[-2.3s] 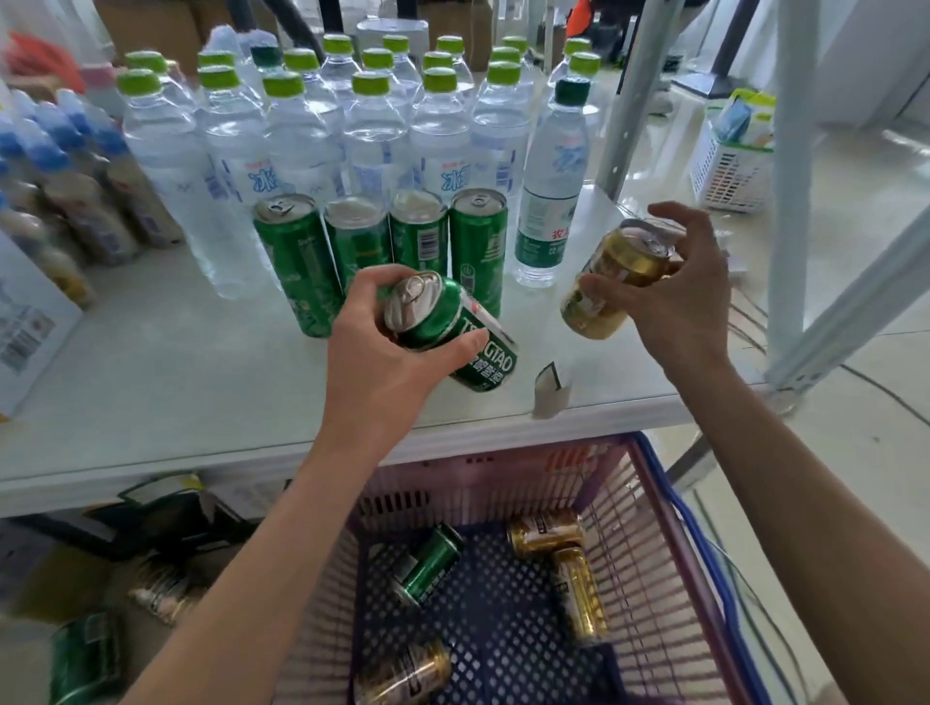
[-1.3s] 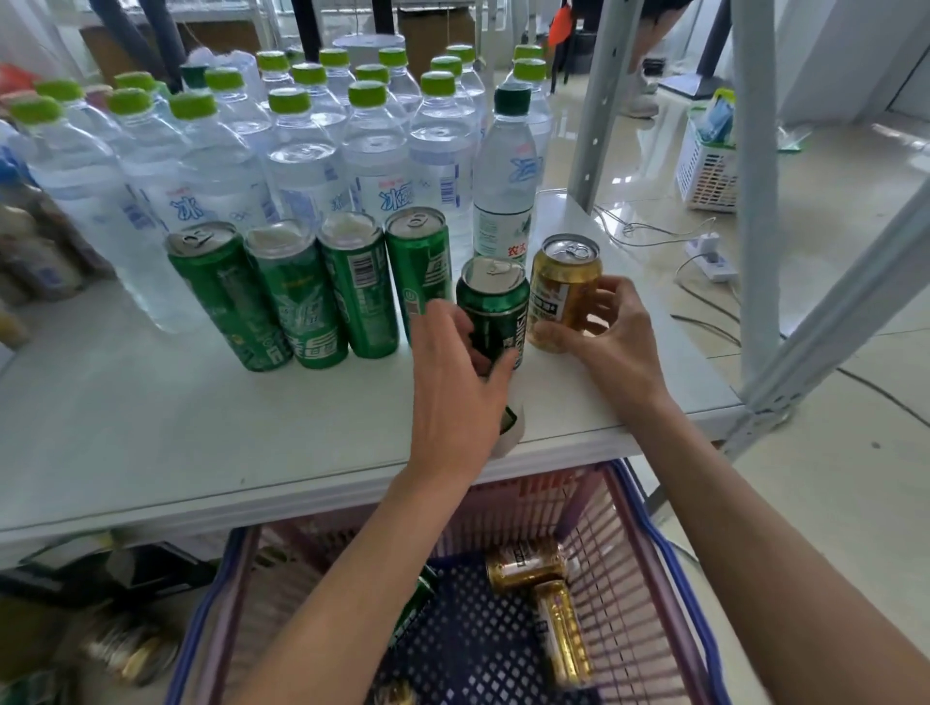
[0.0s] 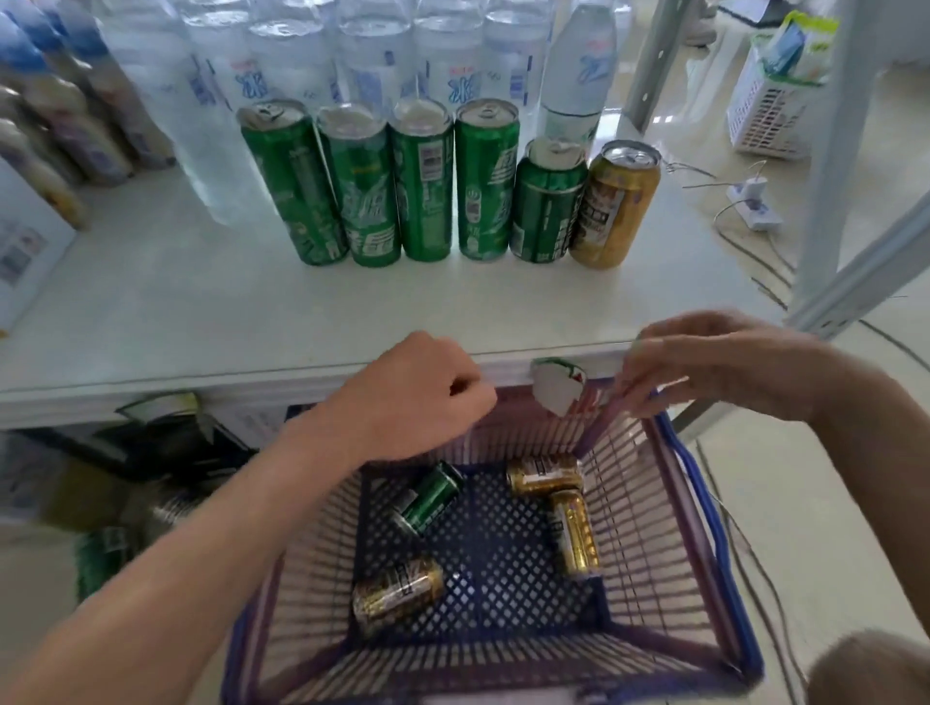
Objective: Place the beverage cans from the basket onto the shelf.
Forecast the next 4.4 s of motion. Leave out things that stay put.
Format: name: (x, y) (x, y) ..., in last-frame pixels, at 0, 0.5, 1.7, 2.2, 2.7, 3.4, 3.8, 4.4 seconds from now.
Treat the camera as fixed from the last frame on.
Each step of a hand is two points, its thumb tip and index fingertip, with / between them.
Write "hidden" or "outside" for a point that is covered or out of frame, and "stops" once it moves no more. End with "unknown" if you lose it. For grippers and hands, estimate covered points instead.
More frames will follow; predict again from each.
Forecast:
green Tsingtao beer can: (429, 499) (429, 499) (403, 500) (331, 273) (298, 262) (289, 246) stops
gold beverage can: (574, 533) (572, 541) (543, 340) (469, 264) (387, 264) (370, 241) stops
gold beverage can: (398, 593) (398, 593) (398, 593) (398, 593) (398, 593) (398, 593) (398, 593) (431, 593)
gold beverage can: (545, 474) (545, 474) (545, 474) (545, 474) (545, 474) (545, 474) (545, 474) (513, 508)
left hand: (487, 386)/(442, 414) (401, 504)/(395, 486) (387, 550)/(422, 467) (355, 357)/(321, 269) (336, 316)/(269, 264) (342, 299)/(278, 257) (394, 471)/(353, 482) (421, 635)/(428, 569)
right hand: (633, 353)/(613, 376) (555, 554)/(563, 533) (513, 377)/(532, 287) (432, 301)/(471, 240) (355, 297)/(394, 239) (359, 306)/(398, 257) (482, 521)/(482, 522) (532, 530)/(528, 490)

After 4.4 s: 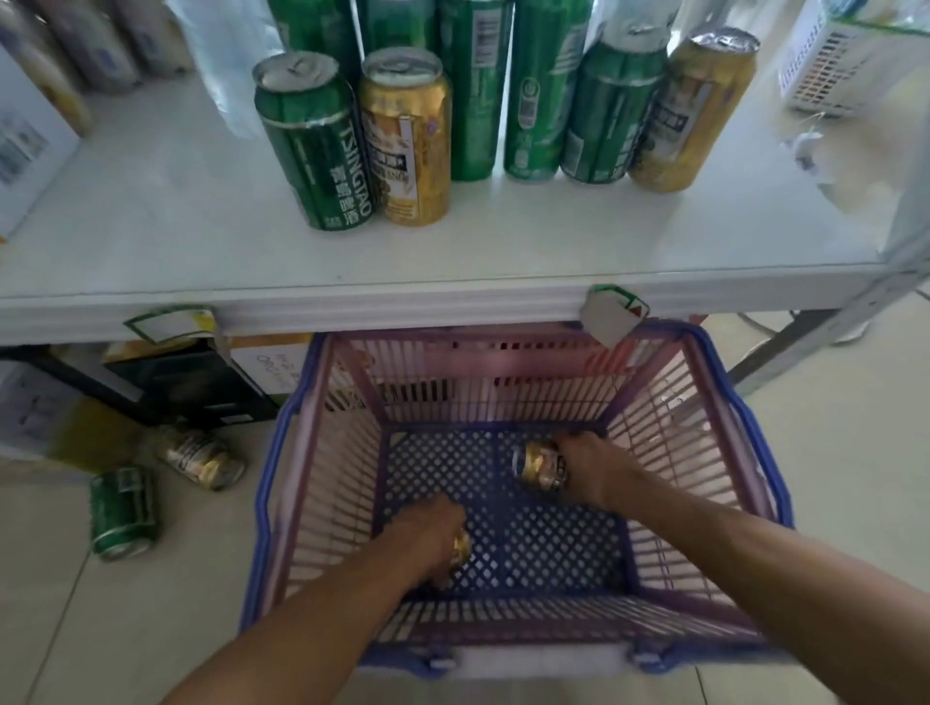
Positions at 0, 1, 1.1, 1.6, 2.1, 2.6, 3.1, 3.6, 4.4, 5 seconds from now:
gold beverage can: (452, 547) (467, 400) (460, 359) (493, 179) (499, 172) (493, 142) (488, 137) (486, 146) (477, 150) (477, 150)
gold beverage can: (542, 464) (573, 249) (588, 212) (608, 125) (590, 150) (578, 157) (573, 143) (569, 146) hidden hidden
gold beverage can: (202, 458) (202, 458) (202, 458) (202, 458) (202, 458) (202, 458) (202, 458) (202, 458) (202, 458) (166, 452)
left hand: (444, 586)/(450, 522) (444, 453)/(513, 361) (445, 419)/(498, 326) (541, 220)/(488, 112) (544, 222)/(456, 227) (519, 194)/(457, 167) (516, 191)/(473, 214) (480, 217)/(463, 240) (106, 399)/(58, 423) (132, 502)/(94, 522)
right hand: (561, 486)/(557, 447) (553, 324)/(579, 224) (558, 287)/(592, 183) (559, 172)/(601, 136) (543, 209)/(589, 159) (544, 234)/(574, 187) (538, 216)/(566, 192) (541, 219)/(593, 204) (147, 449)/(183, 462) (190, 467)/(202, 438)

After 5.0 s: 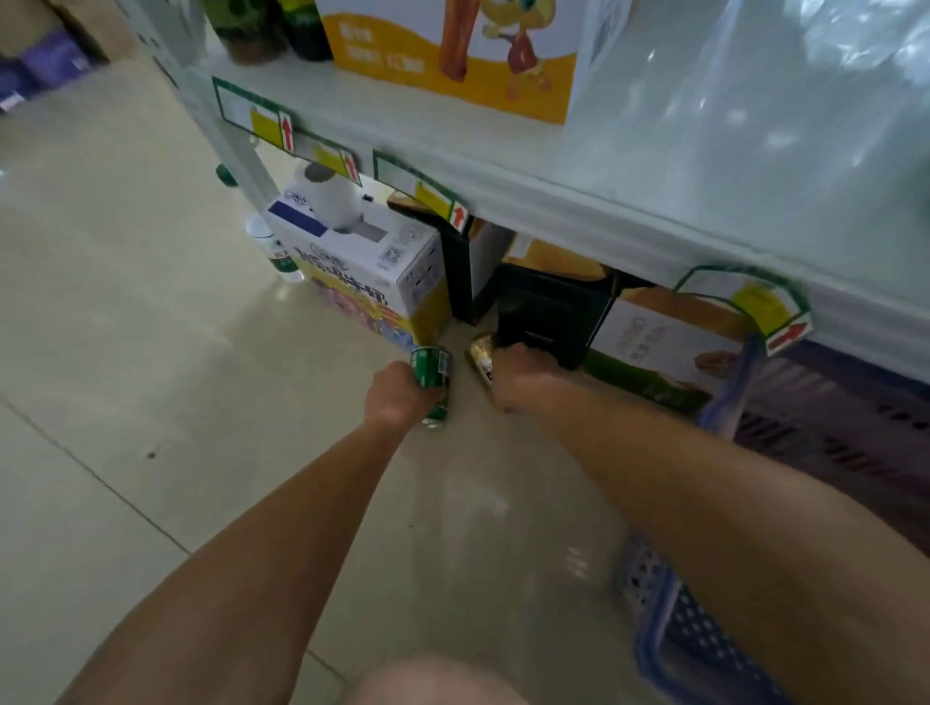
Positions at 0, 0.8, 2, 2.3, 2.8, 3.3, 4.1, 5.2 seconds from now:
green Tsingtao beer can: (430, 384) (431, 392) outside outside outside outside outside outside
gold beverage can: (484, 358) (478, 344) outside outside outside outside outside outside
left hand: (444, 388)/(407, 385) (451, 408)/(415, 374) outside unknown
right hand: (504, 384)/(510, 359) (484, 379)/(504, 321) unknown

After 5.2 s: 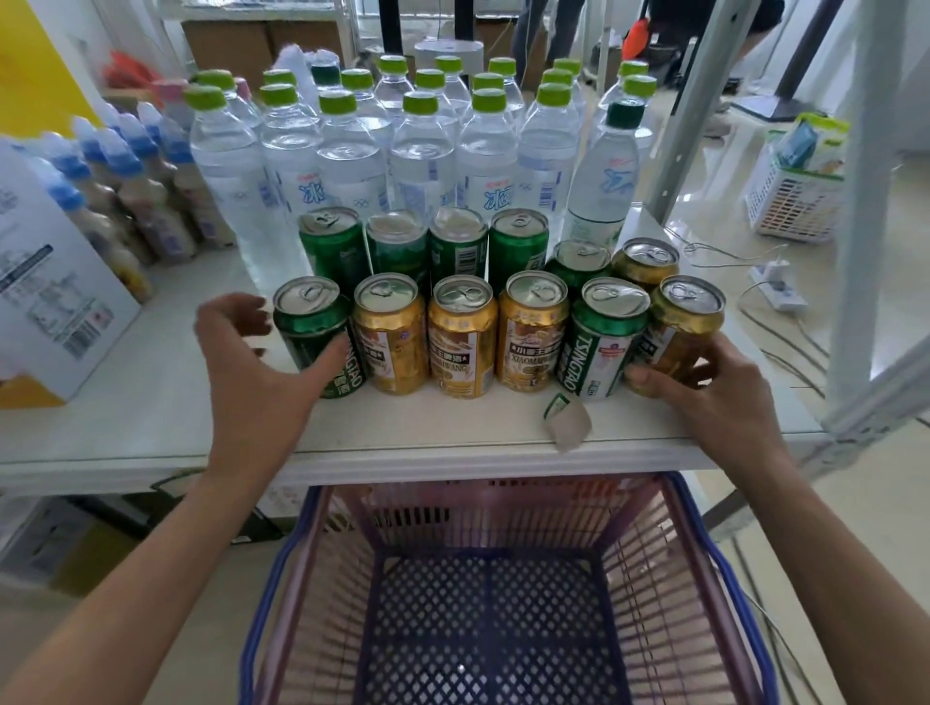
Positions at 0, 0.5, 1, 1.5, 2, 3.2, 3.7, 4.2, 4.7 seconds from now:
green Tsingtao beer can: (602, 337) (602, 337) (609, 332) (636, 307) (590, 359) (599, 329) stops
left hand: (345, 340)/(272, 309) (474, 409)/(484, 379) (595, 345)/(589, 273) (686, 334)/(619, 229) (687, 346)/(638, 235) (449, 356)/(382, 256) (368, 377)/(335, 322) (388, 375)/(325, 307) (386, 382)/(304, 321)
right hand: (628, 371)/(660, 347) (605, 379)/(673, 334) (607, 375)/(675, 334) (632, 379)/(656, 336) (628, 371)/(656, 332) (629, 385)/(660, 342) (630, 378)/(662, 344) (594, 380)/(663, 349) (592, 381)/(665, 349)

